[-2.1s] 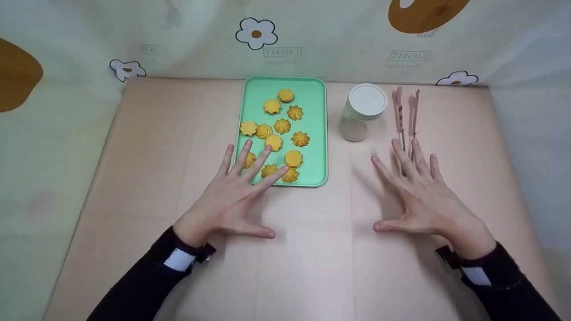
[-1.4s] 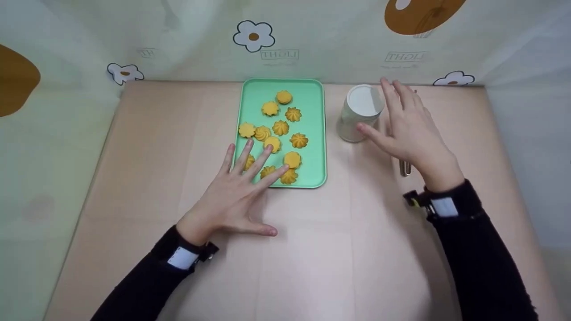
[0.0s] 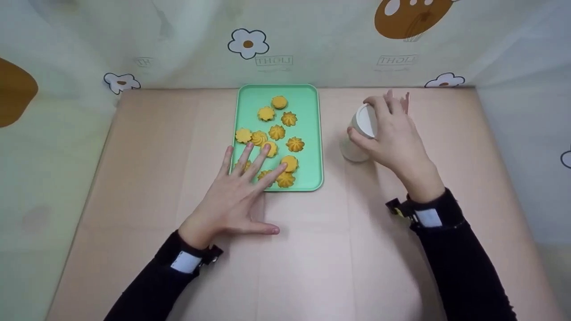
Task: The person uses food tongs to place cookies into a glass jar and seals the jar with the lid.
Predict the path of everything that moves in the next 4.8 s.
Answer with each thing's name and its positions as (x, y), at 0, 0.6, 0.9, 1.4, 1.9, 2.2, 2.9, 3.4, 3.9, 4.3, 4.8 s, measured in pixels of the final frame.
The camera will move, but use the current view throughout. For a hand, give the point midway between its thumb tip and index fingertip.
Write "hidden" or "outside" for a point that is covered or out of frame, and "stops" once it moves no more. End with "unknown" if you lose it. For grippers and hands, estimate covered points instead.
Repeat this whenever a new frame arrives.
clear glass jar: (356, 145) (345, 179) (325, 197) (319, 202) (316, 201) (316, 194) (314, 199) (317, 219) (314, 211) (316, 195) (310, 185)
white round jar lid: (373, 120) (362, 159) (343, 180) (333, 197) (328, 197) (333, 190) (332, 192) (336, 212) (337, 204) (335, 187) (334, 183)
left hand: (278, 200) (292, 181) (317, 192) (330, 204) (325, 204) (326, 198) (324, 200) (328, 229) (330, 215) (322, 196) (319, 187)
right hand: (355, 119) (342, 157) (325, 177) (312, 196) (306, 202) (311, 191) (309, 192) (318, 224) (313, 212) (330, 175) (318, 180)

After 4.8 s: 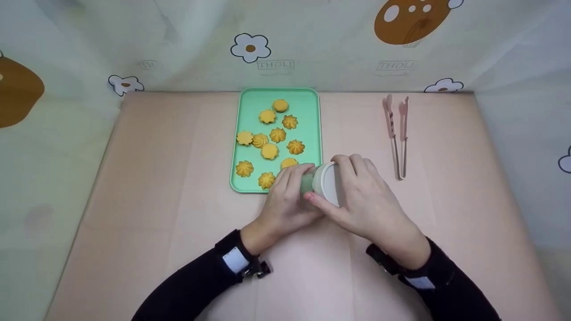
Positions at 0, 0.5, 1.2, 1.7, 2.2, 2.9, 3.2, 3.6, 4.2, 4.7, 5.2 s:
clear glass jar: (310, 186) (310, 191) (316, 209) (315, 207) (317, 198) (314, 197) (315, 199) (318, 204) (326, 202) (321, 207) (319, 211)
white round jar lid: (334, 185) (333, 186) (338, 200) (338, 197) (341, 190) (339, 190) (341, 195) (341, 199) (361, 178) (365, 143) (360, 141)
left hand: (318, 189) (320, 193) (324, 210) (326, 206) (321, 199) (321, 199) (322, 201) (324, 204) (327, 208) (326, 215) (324, 219)
right hand: (317, 181) (315, 186) (326, 214) (317, 208) (339, 169) (323, 186) (324, 200) (327, 207) (349, 182) (355, 143) (350, 141)

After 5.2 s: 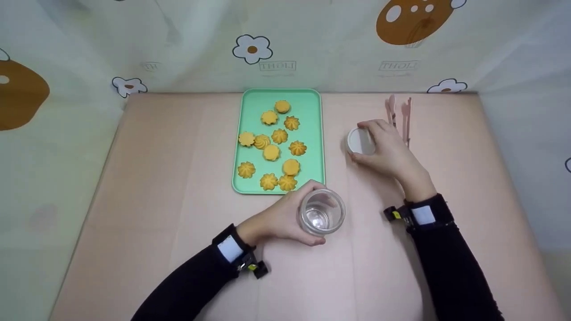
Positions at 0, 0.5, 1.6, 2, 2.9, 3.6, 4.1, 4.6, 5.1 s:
clear glass jar: (320, 212) (318, 214) (314, 212) (314, 212) (315, 211) (312, 213) stops
pink food tongs: (400, 121) (400, 121) (400, 121) (397, 131) (405, 121) (337, 153) (321, 161) (315, 164) (314, 165)
right hand: (352, 142) (352, 146) (408, 125) (401, 131) (410, 119) (374, 132) (343, 159) (332, 169) (327, 172)

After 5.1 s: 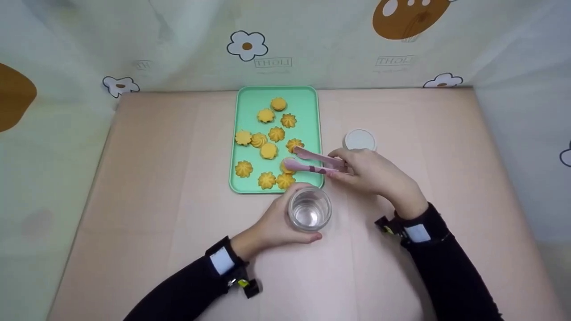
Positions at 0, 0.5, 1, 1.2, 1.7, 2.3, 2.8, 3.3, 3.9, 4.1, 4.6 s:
pink food tongs: (318, 163) (315, 166) (316, 166) (317, 165) (313, 168) (318, 164) (320, 159) (324, 154) (352, 179) (350, 194) (348, 202)
yellow flat-faced cookie: (287, 166) (288, 166) (288, 168) (288, 168) (289, 164) (293, 160) (296, 154) (298, 149) (311, 179) (309, 195) (309, 203)
right hand: (325, 169) (321, 172) (323, 172) (325, 172) (321, 174) (324, 169) (325, 165) (328, 160) (362, 185) (360, 199) (355, 207)

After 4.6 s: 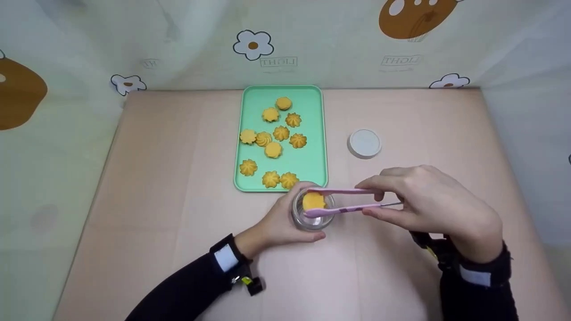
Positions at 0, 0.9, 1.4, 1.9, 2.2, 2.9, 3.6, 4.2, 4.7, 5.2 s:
pink food tongs: (352, 201) (351, 201) (356, 165) (331, 140) (323, 142) (319, 143) (321, 144) (330, 145) (329, 146) (350, 146)
yellow flat-faced cookie: (313, 202) (315, 215) stops
right hand: (359, 206) (358, 207) (362, 172) (335, 146) (327, 148) (324, 147) (328, 149) (338, 151) (339, 151) (355, 153)

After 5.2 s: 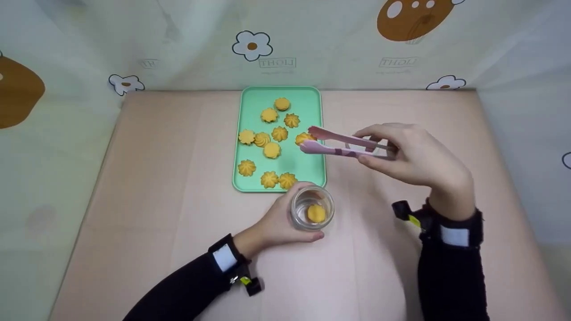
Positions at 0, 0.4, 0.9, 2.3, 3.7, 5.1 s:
pink food tongs: (349, 146) (362, 185) (361, 199) (365, 196) (296, 148) (296, 156)
yellow swirled cookie: (305, 140) (307, 185) (315, 203) (310, 211) stops
right hand: (354, 153) (371, 189) (368, 206) (371, 202) (301, 153) (301, 162)

